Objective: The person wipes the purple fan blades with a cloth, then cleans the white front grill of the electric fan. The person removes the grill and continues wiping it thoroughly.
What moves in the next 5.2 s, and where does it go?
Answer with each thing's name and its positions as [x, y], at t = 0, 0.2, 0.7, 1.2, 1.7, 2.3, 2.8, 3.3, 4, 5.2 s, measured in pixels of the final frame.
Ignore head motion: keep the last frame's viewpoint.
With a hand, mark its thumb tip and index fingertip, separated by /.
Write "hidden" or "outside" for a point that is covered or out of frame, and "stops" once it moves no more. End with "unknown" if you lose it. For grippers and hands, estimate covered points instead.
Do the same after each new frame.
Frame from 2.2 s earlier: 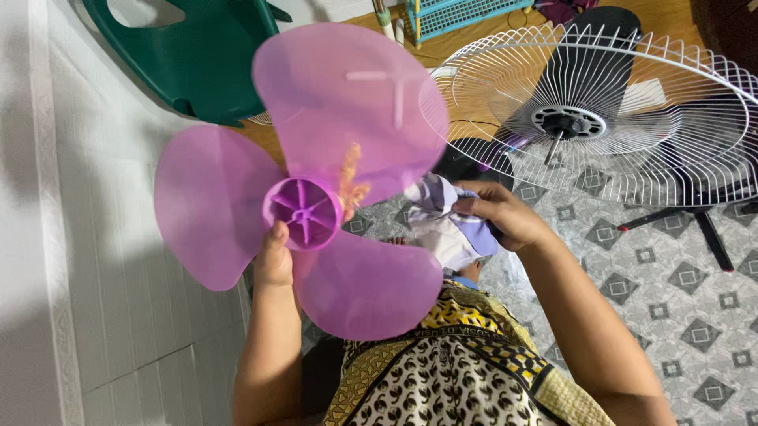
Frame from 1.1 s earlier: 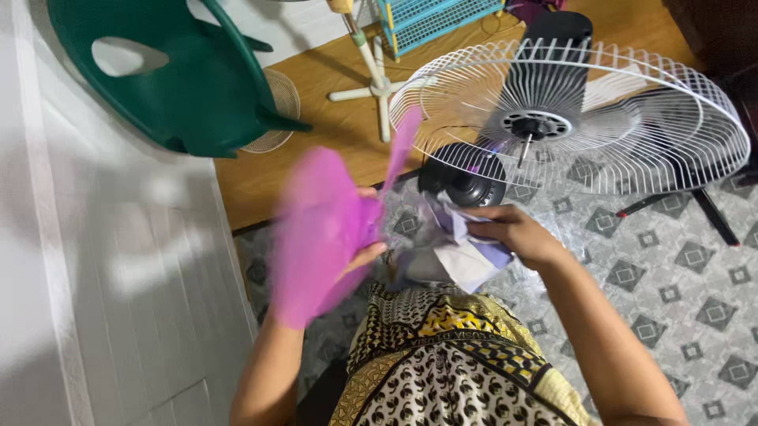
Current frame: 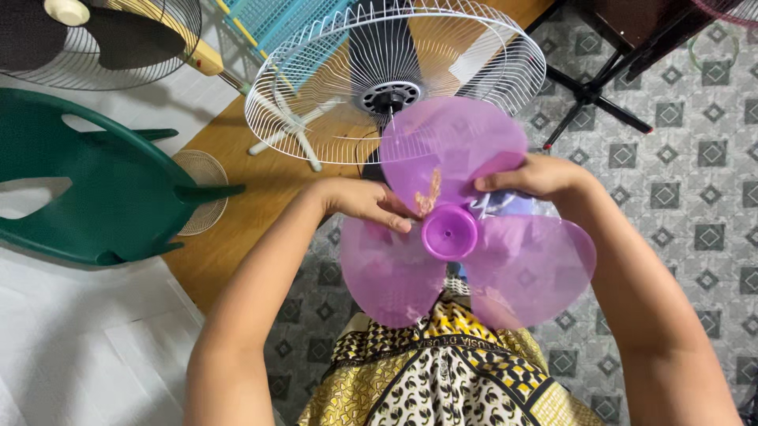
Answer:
purple three-blade fan propeller: [449, 232] [444, 235] [402, 216] [396, 205] [389, 220] [378, 212] [393, 221] [384, 217] [388, 230] [401, 233]
lavender and white cloth: [506, 213] [494, 207] [535, 194] [410, 182] [412, 204] [526, 158] [429, 178] [518, 171] [434, 207] [539, 228]
left hand: [408, 232]/[424, 222] [416, 228]/[421, 228] [373, 211]/[389, 207] [387, 230]/[395, 205] [386, 240]/[384, 201] [365, 239]/[370, 210] [403, 251]/[408, 219] [390, 248]/[387, 186] [387, 269]/[388, 234] [389, 258]/[389, 244]
right hand: [478, 185]/[469, 189] [465, 185]/[457, 187] [540, 185]/[533, 168] [431, 227]/[423, 197] [420, 254]/[411, 218] [534, 192]/[538, 161] [440, 214]/[427, 185] [531, 183]/[529, 162] [432, 241]/[420, 213] [540, 218]/[530, 206]

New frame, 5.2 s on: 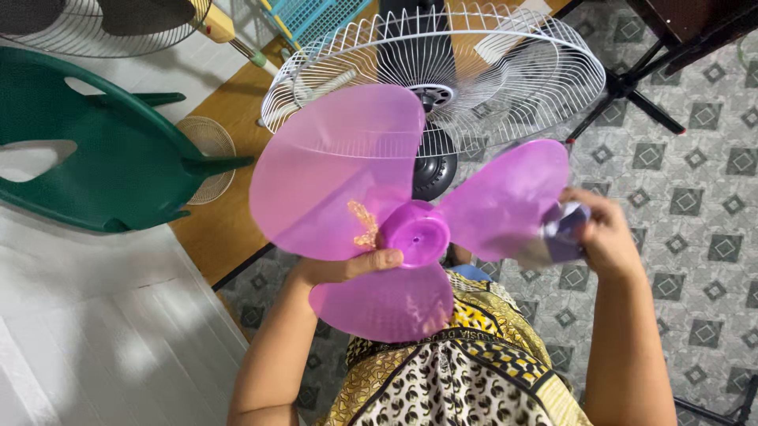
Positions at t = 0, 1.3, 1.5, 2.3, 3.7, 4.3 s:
purple three-blade fan propeller: [415, 234] [393, 227] [389, 243] [391, 241] [446, 240] [442, 223]
lavender and white cloth: [559, 234] [560, 132] [514, 161] [493, 204] [516, 271] [515, 245]
left hand: [402, 261]/[401, 244] [386, 260]/[378, 243] [381, 272]/[388, 226] [371, 254]/[394, 238] [440, 242]/[479, 241] [420, 214]/[443, 196]
right hand: [562, 224]/[551, 210] [541, 207]/[553, 156] [479, 211]/[479, 174] [518, 250]/[502, 221] [548, 252]/[535, 232] [554, 223]/[534, 207]

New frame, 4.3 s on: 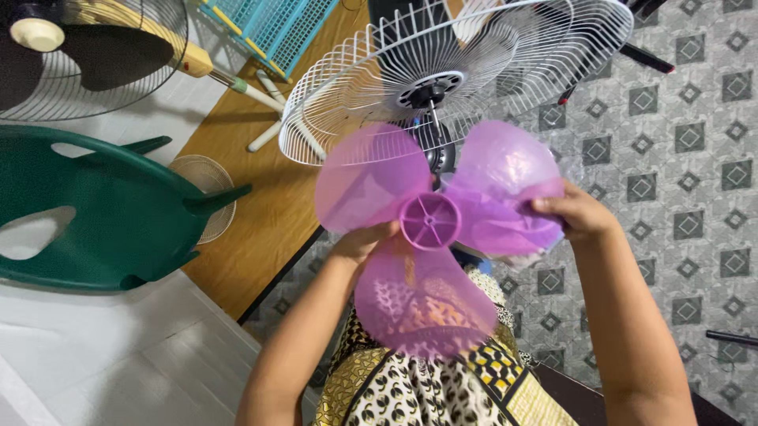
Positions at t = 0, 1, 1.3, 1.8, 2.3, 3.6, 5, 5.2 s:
purple three-blade fan propeller: [430, 221] [422, 201] [412, 200] [403, 202] [402, 206] [395, 210] [394, 216] [393, 224]
lavender and white cloth: [512, 227] [447, 209] [442, 213] [431, 212] [421, 233] [421, 215] [453, 230] [477, 219]
left hand: [400, 221]/[424, 196] [416, 217]/[428, 168] [434, 230]/[424, 175] [425, 233]/[410, 175] [429, 248]/[420, 183] [404, 249]/[400, 191] [376, 243]/[383, 186] [389, 259]/[403, 196]
right hand: [545, 198]/[524, 185] [432, 249]/[423, 217] [426, 244]/[425, 240] [417, 248]/[429, 248] [418, 253]/[435, 259] [415, 247]/[403, 219] [481, 202]/[465, 203] [508, 189]/[495, 194]

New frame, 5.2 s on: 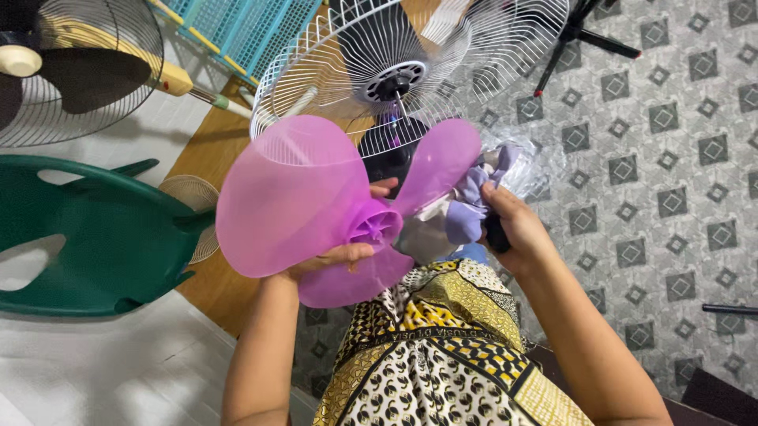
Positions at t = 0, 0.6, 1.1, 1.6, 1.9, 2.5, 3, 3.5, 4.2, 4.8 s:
purple three-blade fan propeller: [372, 226] [375, 215] [376, 214] [391, 218] [365, 227] [354, 218] [363, 219] [366, 215] [356, 220] [373, 223]
lavender and white cloth: [459, 213] [493, 268] [509, 301] [510, 251] [434, 208] [387, 234] [413, 223] [405, 226] [400, 247] [397, 264]
left hand: [370, 261]/[379, 197] [371, 249]/[370, 189] [373, 249]/[384, 178] [394, 265]/[388, 192] [369, 269]/[347, 204] [367, 255]/[337, 199] [372, 258]/[347, 198] [367, 250]/[343, 191] [362, 246]/[342, 188] [391, 264]/[372, 197]
right hand: [487, 181]/[475, 187] [549, 271]/[542, 279] [561, 420]/[558, 407] [529, 261]/[520, 242] [456, 197]/[445, 195] [391, 261]/[376, 241] [374, 255]/[368, 240] [381, 250]/[373, 235] [413, 262]/[396, 243] [384, 258]/[372, 240]

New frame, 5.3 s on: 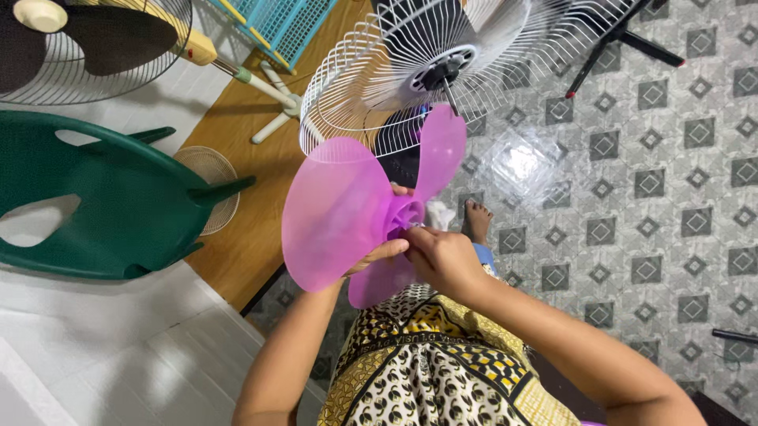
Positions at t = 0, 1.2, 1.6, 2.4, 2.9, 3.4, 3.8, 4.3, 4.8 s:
purple three-blade fan propeller: [400, 217] [429, 207] [419, 212] [411, 199] [413, 209] [407, 217] [407, 210] [417, 213] [397, 207]
lavender and white cloth: [432, 225] [461, 220] [438, 245] [438, 226] [443, 218] [431, 239] [411, 246] [433, 266] [452, 243]
left hand: [408, 241]/[401, 188] [430, 235]/[432, 179] [420, 234]/[416, 178] [407, 226]/[406, 171] [412, 238]/[422, 189] [405, 243]/[417, 192] [406, 241]/[415, 194] [414, 229]/[425, 182] [397, 234]/[402, 179]
right hand: [409, 251]/[404, 236] [455, 243]/[448, 220] [450, 242]/[434, 222] [452, 212]/[434, 189] [448, 225]/[433, 202] [442, 225]/[427, 207] [424, 229]/[418, 215] [440, 229]/[422, 213] [498, 220]/[477, 213]

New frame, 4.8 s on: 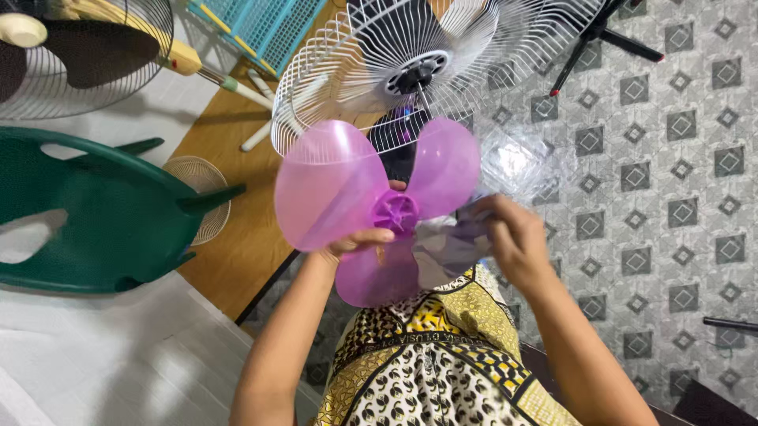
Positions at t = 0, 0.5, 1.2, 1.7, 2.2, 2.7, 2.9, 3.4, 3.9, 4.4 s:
purple three-blade fan propeller: [394, 212] [396, 213] [417, 229] [462, 225] [460, 250] [474, 270] [474, 274] outside hidden hidden
lavender and white cloth: [450, 246] [451, 235] [489, 245] [585, 280] [532, 228] [497, 230] [507, 228] [476, 198] [463, 209] [442, 235]
left hand: [396, 239]/[399, 184] [396, 244]/[400, 188] [397, 254]/[417, 202] [466, 233]/[474, 201] [444, 282]/[483, 236] [450, 284]/[481, 241] [449, 287]/[486, 254] [442, 254]/[460, 217] [435, 239]/[447, 230] [422, 245]/[433, 219]
right hand: [494, 222]/[473, 215] [474, 225]/[466, 199] [516, 203]/[484, 222] [667, 235]/[659, 228] [562, 216]/[545, 218] [564, 288]/[540, 210] [559, 301]/[544, 277] [601, 339]/[603, 301] [585, 364]/[602, 319] [456, 300]/[479, 225]

